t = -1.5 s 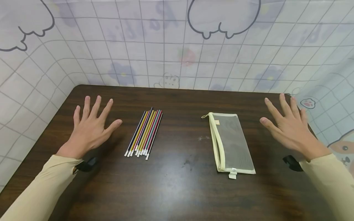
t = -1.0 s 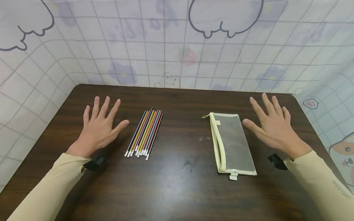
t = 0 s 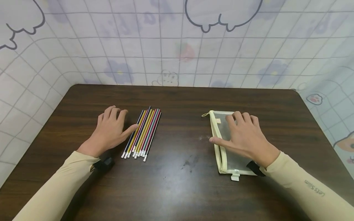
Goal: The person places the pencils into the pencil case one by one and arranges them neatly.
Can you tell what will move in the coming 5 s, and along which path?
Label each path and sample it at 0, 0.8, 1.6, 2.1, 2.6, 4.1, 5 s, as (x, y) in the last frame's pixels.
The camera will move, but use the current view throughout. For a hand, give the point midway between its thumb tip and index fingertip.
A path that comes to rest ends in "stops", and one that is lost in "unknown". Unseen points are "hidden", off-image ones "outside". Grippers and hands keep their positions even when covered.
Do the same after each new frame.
dark blue striped pencil: (133, 133) (133, 133) (133, 133) (133, 133) (132, 133) (132, 133) (156, 134)
left hand: (133, 119) (135, 127) (138, 127) (138, 125) (138, 126) (138, 128) (159, 125)
right hand: (218, 131) (216, 139) (218, 137) (221, 136) (222, 135) stops

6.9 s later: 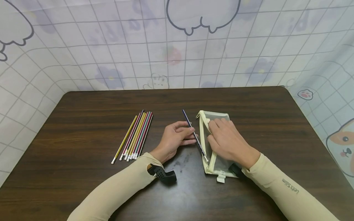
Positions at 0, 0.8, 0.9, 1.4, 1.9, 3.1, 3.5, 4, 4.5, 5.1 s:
dark blue striped pencil: (195, 135) (201, 138) (201, 139) (202, 141) hidden hidden hidden hidden hidden hidden
left hand: (191, 126) (198, 129) (198, 130) (202, 134) (201, 134) (138, 121) (131, 122) (127, 124) (128, 130) (130, 131)

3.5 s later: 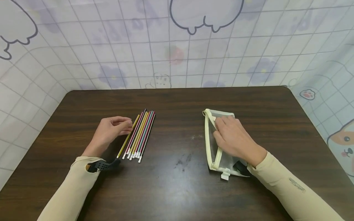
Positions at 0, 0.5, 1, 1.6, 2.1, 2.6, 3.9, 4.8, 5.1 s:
yellow striped pencil: (128, 138) (128, 138) (128, 138) (127, 137) (126, 136) (126, 136) (160, 132) (190, 130) (198, 134)
left hand: (134, 121) (129, 123) (131, 129) (132, 130) (132, 131) (131, 129) (159, 121) (185, 119) (192, 121)

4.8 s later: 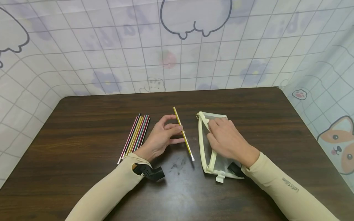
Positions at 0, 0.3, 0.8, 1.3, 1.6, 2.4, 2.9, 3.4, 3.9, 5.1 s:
yellow striped pencil: (184, 133) (191, 137) (198, 140) (203, 142) (204, 143) hidden hidden hidden hidden hidden
left hand: (179, 122) (186, 124) (195, 130) (201, 132) (201, 132) (182, 126) (161, 121) (149, 121) (142, 121) (131, 124)

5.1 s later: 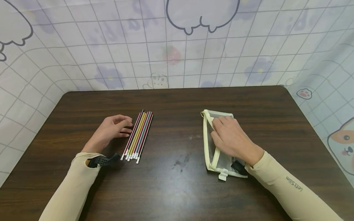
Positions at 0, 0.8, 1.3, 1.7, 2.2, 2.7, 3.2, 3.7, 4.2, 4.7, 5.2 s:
red striped pencil: (132, 136) (132, 136) (132, 136) (130, 134) (130, 133) (131, 131) (133, 131) (134, 133) (143, 131) (152, 133) (160, 133)
left hand: (134, 120) (136, 127) (137, 128) (136, 128) (135, 126) (137, 125) (139, 125) (139, 124) (145, 122) (152, 124) (159, 124)

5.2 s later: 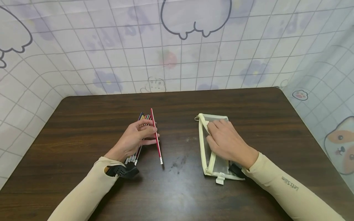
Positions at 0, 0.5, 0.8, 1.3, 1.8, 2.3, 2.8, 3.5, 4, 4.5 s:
red striped pencil: (157, 135) (167, 134) (175, 135) (186, 137) (197, 140) (202, 141) (204, 141) hidden hidden hidden
left hand: (156, 126) (166, 125) (173, 125) (183, 127) (195, 130) (200, 131) (203, 133) (202, 133) (185, 129) (163, 123)

